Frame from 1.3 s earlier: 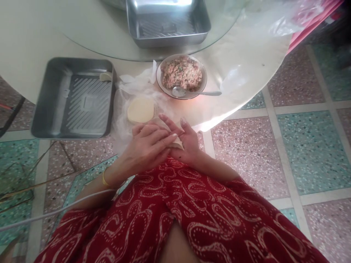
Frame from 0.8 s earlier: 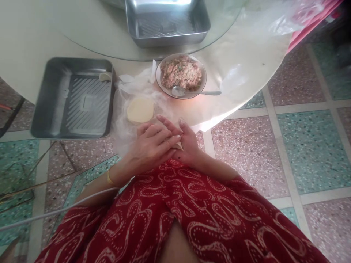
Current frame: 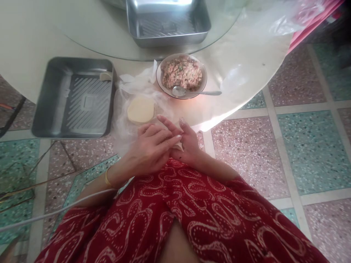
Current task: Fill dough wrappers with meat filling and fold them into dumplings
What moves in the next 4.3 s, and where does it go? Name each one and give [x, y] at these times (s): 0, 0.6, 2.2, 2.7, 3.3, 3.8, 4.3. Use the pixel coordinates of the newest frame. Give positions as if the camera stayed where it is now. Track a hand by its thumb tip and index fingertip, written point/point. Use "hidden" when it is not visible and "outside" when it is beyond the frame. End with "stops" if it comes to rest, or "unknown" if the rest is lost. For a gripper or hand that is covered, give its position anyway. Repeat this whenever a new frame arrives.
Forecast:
folded dumpling: [178, 146] [175, 142] [172, 142] [173, 144] [119, 125] [109, 87] [111, 86]
left hand: [168, 148]/[182, 140] [166, 144]/[166, 143] [165, 144]/[164, 141] [169, 148]/[174, 136] [119, 128]/[122, 117] [105, 88]/[110, 87] [108, 88]/[114, 89]
right hand: [177, 119]/[159, 117] [180, 115]/[161, 115] [178, 117]/[158, 116] [173, 120]/[154, 116] [160, 106]/[138, 103] [205, 110]/[188, 100] [201, 111]/[190, 102]

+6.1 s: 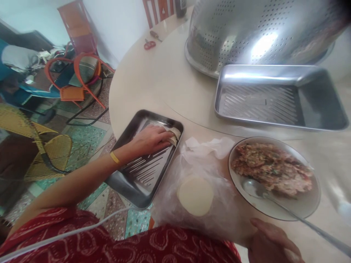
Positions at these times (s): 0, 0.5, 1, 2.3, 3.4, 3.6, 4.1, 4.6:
round dough wrapper: [196, 195] [196, 195] [196, 195] [204, 189] hidden hidden [236, 236] [243, 240]
metal spoon: [293, 215] [293, 215] [293, 215] [293, 215] [293, 215] [293, 215] [293, 215] [299, 204]
left hand: [170, 142]/[172, 136] [169, 142]/[170, 136] [160, 159]/[160, 159] [190, 198]/[189, 202] [189, 213]/[202, 215] [183, 180]/[208, 202] [205, 217]/[260, 243] [242, 234]/[254, 236]
right hand: outside/[279, 231] outside/[279, 205] unknown

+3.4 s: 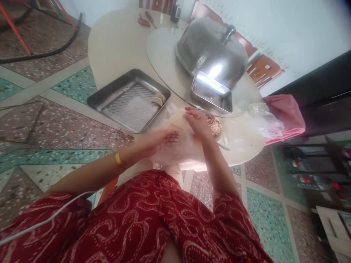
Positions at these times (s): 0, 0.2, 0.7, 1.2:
round dough wrapper: hidden hidden [194, 141] [196, 151]
metal spoon: [220, 145] [220, 145] [220, 145] [215, 134]
left hand: [174, 127]/[179, 133] [171, 115]/[183, 126] [185, 124]/[203, 134] [195, 141]/[199, 146]
right hand: [183, 114]/[182, 117] [186, 114]/[183, 117] [224, 160]/[221, 155] [226, 140]/[223, 138]

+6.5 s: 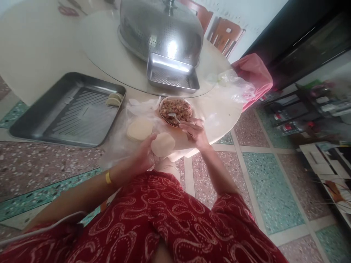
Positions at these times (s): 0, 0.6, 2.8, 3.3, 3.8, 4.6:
round dough wrapper: [163, 145] [166, 143] hidden hidden [170, 149] [169, 136]
metal spoon: [183, 121] [189, 120] [197, 124] [192, 123] [194, 121] [195, 122]
right hand: [182, 128]/[175, 124] [191, 124]/[187, 120] [203, 127]/[199, 126] [196, 124]/[191, 126] [200, 119]/[197, 122] [205, 117]/[202, 120]

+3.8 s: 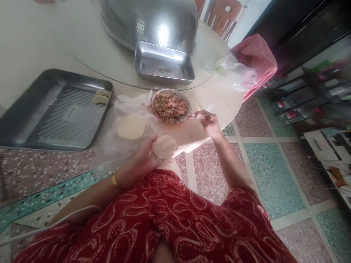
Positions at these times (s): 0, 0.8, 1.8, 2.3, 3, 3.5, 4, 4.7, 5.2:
round dough wrapper: [165, 147] [163, 133] [164, 137] [163, 133] [163, 135] [164, 138] [163, 129] [162, 138] [163, 139]
metal spoon: [189, 116] [190, 117] [184, 117] [188, 118] [184, 135] [188, 126] [183, 123] [178, 147] [197, 127]
left hand: [157, 136]/[170, 134] [155, 121]/[169, 121] [154, 127]/[168, 127] [155, 122]/[167, 123] [153, 124]/[169, 123] [154, 127]/[167, 128] [159, 117]/[166, 116] [151, 127]/[168, 127] [152, 129]/[170, 127]
right hand: [196, 113]/[193, 117] [201, 110]/[197, 114] [190, 117]/[186, 117] [199, 114]/[192, 117] [196, 145]/[191, 143] [200, 133]/[196, 130] [194, 125]/[189, 125] [187, 156]/[182, 157] [211, 117]/[207, 121]

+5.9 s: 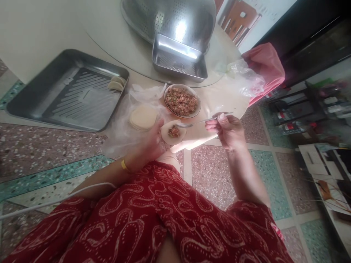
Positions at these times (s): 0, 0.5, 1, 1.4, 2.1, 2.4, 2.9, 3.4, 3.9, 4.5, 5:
metal spoon: [204, 121] [203, 121] [198, 128] [204, 129] [203, 132] [207, 121] [202, 119] [197, 121] [200, 116] [202, 113] [196, 115]
left hand: [163, 120]/[180, 121] [163, 119]/[181, 122] [162, 117]/[179, 118] [161, 115]/[179, 120] [162, 114]/[177, 118] [162, 115]/[181, 118] [165, 117]/[181, 118] [164, 117]/[181, 118] [164, 116]/[180, 117] [166, 122]/[181, 126] [172, 124]/[186, 127]
right hand: [218, 112]/[213, 120] [218, 114]/[210, 121] [207, 129]/[204, 127] [215, 131]/[212, 129] [210, 135]/[206, 133] [216, 121]/[214, 120] [209, 112]/[204, 121] [204, 112]/[201, 125] [210, 106]/[204, 117] [211, 111]/[208, 113] [203, 117]/[199, 116]

